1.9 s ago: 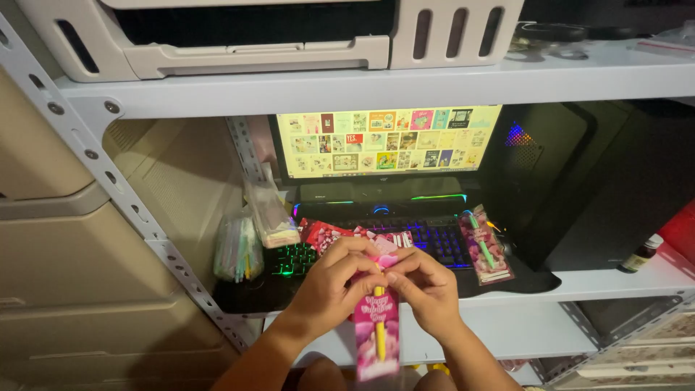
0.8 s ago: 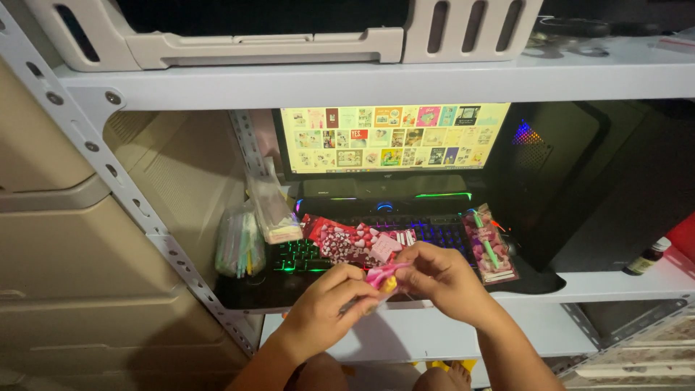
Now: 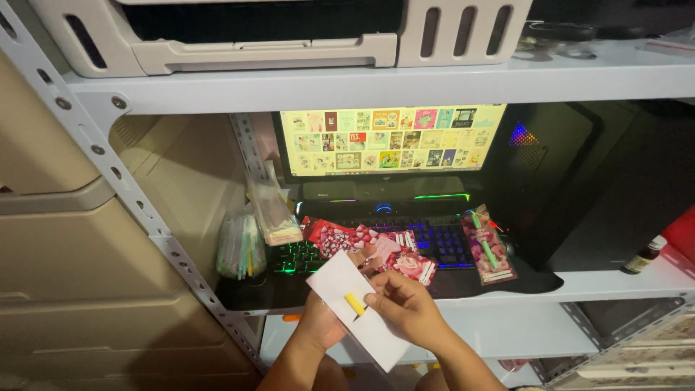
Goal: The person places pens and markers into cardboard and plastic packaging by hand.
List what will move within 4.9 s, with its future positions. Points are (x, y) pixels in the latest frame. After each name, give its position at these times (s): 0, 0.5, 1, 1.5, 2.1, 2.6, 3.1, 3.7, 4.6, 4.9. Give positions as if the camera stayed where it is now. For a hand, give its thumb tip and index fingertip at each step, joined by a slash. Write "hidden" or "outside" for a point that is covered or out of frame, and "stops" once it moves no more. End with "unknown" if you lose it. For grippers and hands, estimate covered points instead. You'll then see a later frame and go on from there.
pink Valentine card with yellow pen: (358, 311) (364, 312) (368, 323) (369, 321) (364, 319) (364, 318) (362, 322) stops
clear plastic sleeve: (375, 336) (378, 340) (369, 354) (365, 351) (356, 348) (356, 348) (351, 353) stops
left hand: (325, 275)/(343, 262) (340, 278)/(332, 256) (361, 287)/(359, 276) (356, 307)/(357, 289) (352, 299)/(354, 288) (349, 295)/(350, 295) (359, 309)/(358, 278) (355, 305)/(353, 285) (353, 302)/(363, 289) (366, 317)/(371, 283)
right hand: (367, 299)/(368, 296) (372, 297)/(373, 297) (379, 281)/(384, 280) (390, 276)/(397, 282) (387, 283)/(394, 283) (386, 287)/(387, 276) (392, 280)/(398, 283) (385, 295)/(389, 273) (387, 299)/(389, 276) (381, 308)/(388, 272)

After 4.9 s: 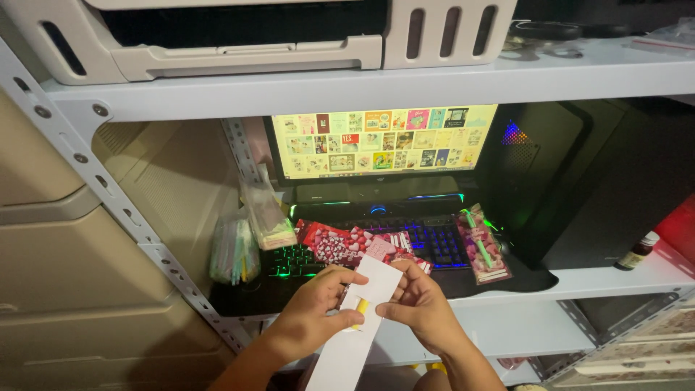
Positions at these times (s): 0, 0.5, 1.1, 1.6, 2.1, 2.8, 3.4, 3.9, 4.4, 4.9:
pink Valentine card with yellow pen: (354, 325) (354, 320) (364, 316) (366, 322) (365, 327) (369, 334) (366, 336) (372, 339) (369, 337) (375, 339)
clear plastic sleeve: (343, 358) (349, 356) (369, 351) (371, 356) (369, 358) (377, 364) (371, 364) (372, 364) (367, 362) (376, 362)
left hand: (362, 320)/(367, 285) (359, 305)/(365, 277) (357, 311)/(357, 275) (358, 317)/(356, 281) (359, 320)/(354, 286) (356, 332)/(348, 311) (352, 321)/(347, 321) (363, 327)/(357, 327) (362, 326)/(359, 305) (365, 330)/(362, 306)
right hand: (377, 311)/(383, 274) (371, 308)/(378, 289) (378, 310)/(385, 285) (377, 320)/(382, 286) (376, 326)/(381, 294) (383, 322)/(386, 296) (378, 326)/(382, 301) (383, 307)/(380, 308) (387, 294)/(384, 276) (387, 291)/(385, 277)

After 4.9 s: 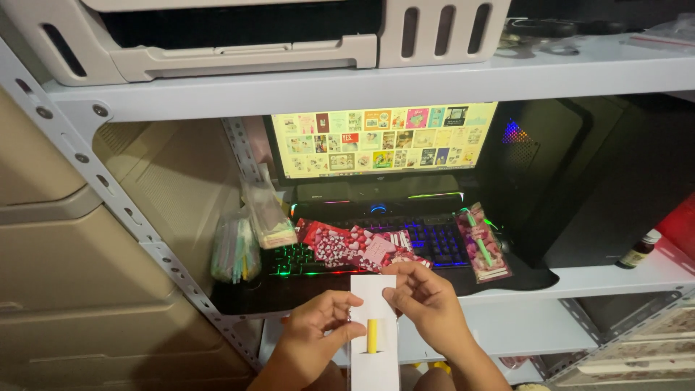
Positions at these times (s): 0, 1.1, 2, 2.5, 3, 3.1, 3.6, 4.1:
pink Valentine card with yellow pen: (374, 339) (362, 329) (394, 338) (393, 339) (396, 328) (395, 326) (403, 332) (411, 313)
clear plastic sleeve: (375, 362) (355, 354) (399, 360) (398, 359) (400, 345) (399, 343) (404, 341) (411, 316)
left hand: (363, 330)/(360, 306) (360, 308)/(350, 278) (378, 305)/(379, 281) (383, 300)/(380, 302) (386, 283)/(383, 284) (387, 279)/(389, 276) (392, 260)/(406, 248) (391, 222)/(410, 225)
right hand: (385, 291)/(383, 277) (385, 288)/(396, 284) (383, 311)/(368, 289) (400, 292)/(369, 275) (410, 275)/(381, 273) (414, 278)/(383, 265) (432, 272)/(389, 266) (418, 252)/(401, 246)

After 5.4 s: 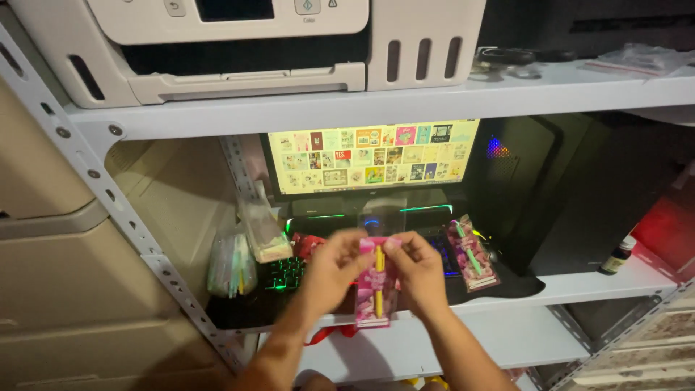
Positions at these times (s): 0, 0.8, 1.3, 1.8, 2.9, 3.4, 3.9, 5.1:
pink Valentine card with yellow pen: (376, 282) (365, 316) (362, 329) (364, 340) (369, 337) (363, 345) (376, 335) (380, 348)
clear plastic sleeve: (377, 269) (366, 305) (364, 312) (364, 323) (369, 325) (364, 331) (376, 326) (375, 343)
left hand: (372, 257)/(368, 236) (363, 278)/(367, 278) (357, 283)/(357, 273) (360, 290)/(357, 276) (358, 289)/(362, 297) (345, 284)/(355, 302) (365, 299)/(373, 287) (387, 322)/(382, 318)
right hand: (388, 244)/(388, 248) (382, 282)/(380, 287) (378, 291)/(375, 297) (379, 295)/(377, 300) (379, 299)/(378, 305) (382, 299)/(375, 304) (387, 298)/(385, 300) (382, 323)/(395, 304)

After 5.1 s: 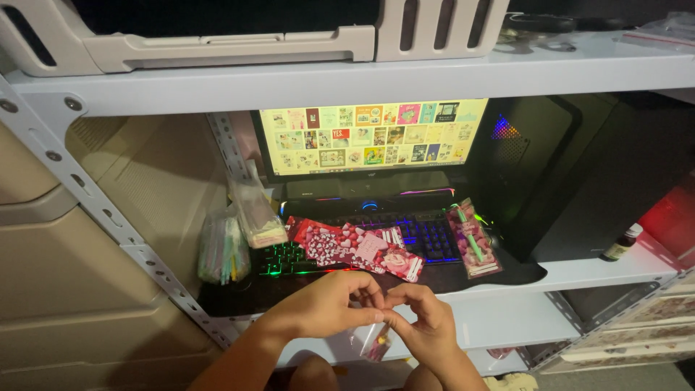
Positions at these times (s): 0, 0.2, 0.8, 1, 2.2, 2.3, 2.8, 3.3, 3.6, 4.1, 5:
pink Valentine card with yellow pen: (378, 343) (377, 343) (380, 343) (383, 342) (389, 310) (390, 314) (372, 322) (377, 317) (379, 314) (379, 313) (376, 302)
clear plastic sleeve: (372, 338) (373, 337) (376, 338) (380, 337) (388, 299) (389, 301) (373, 312) (377, 309) (379, 306) (379, 306) (376, 299)
left hand: (387, 318)/(381, 313) (384, 318)/(378, 315) (386, 310)/(375, 313) (383, 299)/(376, 305) (360, 297)/(346, 259) (384, 309)/(377, 279) (363, 278)/(373, 280) (360, 277)/(361, 268) (353, 279)/(363, 282) (366, 281)/(365, 271) (358, 273)/(360, 275)
right hand: (380, 315)/(394, 296) (379, 318)/(393, 297) (382, 313)/(393, 288) (382, 312)/(390, 285) (402, 272)/(414, 258) (399, 271)/(412, 258) (393, 283)/(407, 257) (396, 282)/(416, 267) (399, 280)/(398, 275) (400, 281)/(402, 266) (398, 273)/(402, 275)

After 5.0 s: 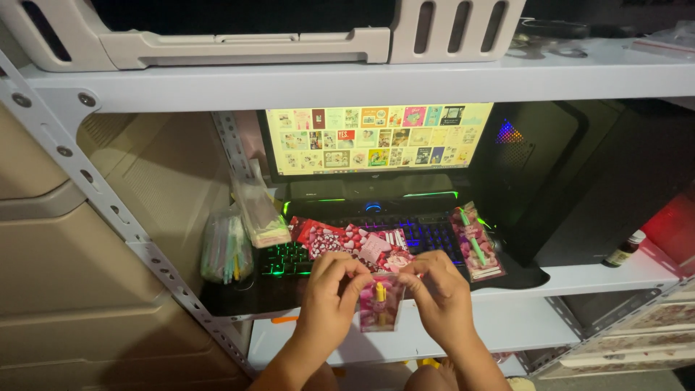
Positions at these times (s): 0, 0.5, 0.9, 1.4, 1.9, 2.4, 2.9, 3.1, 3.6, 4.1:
pink Valentine card with yellow pen: (380, 303) (381, 310) (383, 325) (380, 315) (385, 314) (388, 327) (380, 320) (375, 311) (369, 302) (347, 315)
clear plastic sleeve: (380, 300) (381, 305) (383, 320) (380, 311) (385, 310) (388, 322) (380, 316) (375, 307) (370, 300) (347, 315)
left hand: (363, 273)/(364, 276) (366, 264)/(366, 266) (366, 257)/(361, 268) (366, 260)/(359, 264) (363, 260)/(361, 264) (358, 262)/(357, 261) (374, 286)/(376, 289) (368, 277)/(372, 282) (351, 266)/(354, 278) (353, 280)/(351, 287)
right hand: (403, 274)/(406, 277) (405, 264)/(404, 269) (405, 261)/(408, 268) (403, 261)/(404, 265) (404, 256)/(403, 263) (402, 259)/(402, 263) (398, 255)/(396, 262) (383, 273)/(381, 262) (390, 281)/(385, 282) (363, 318)/(365, 322)

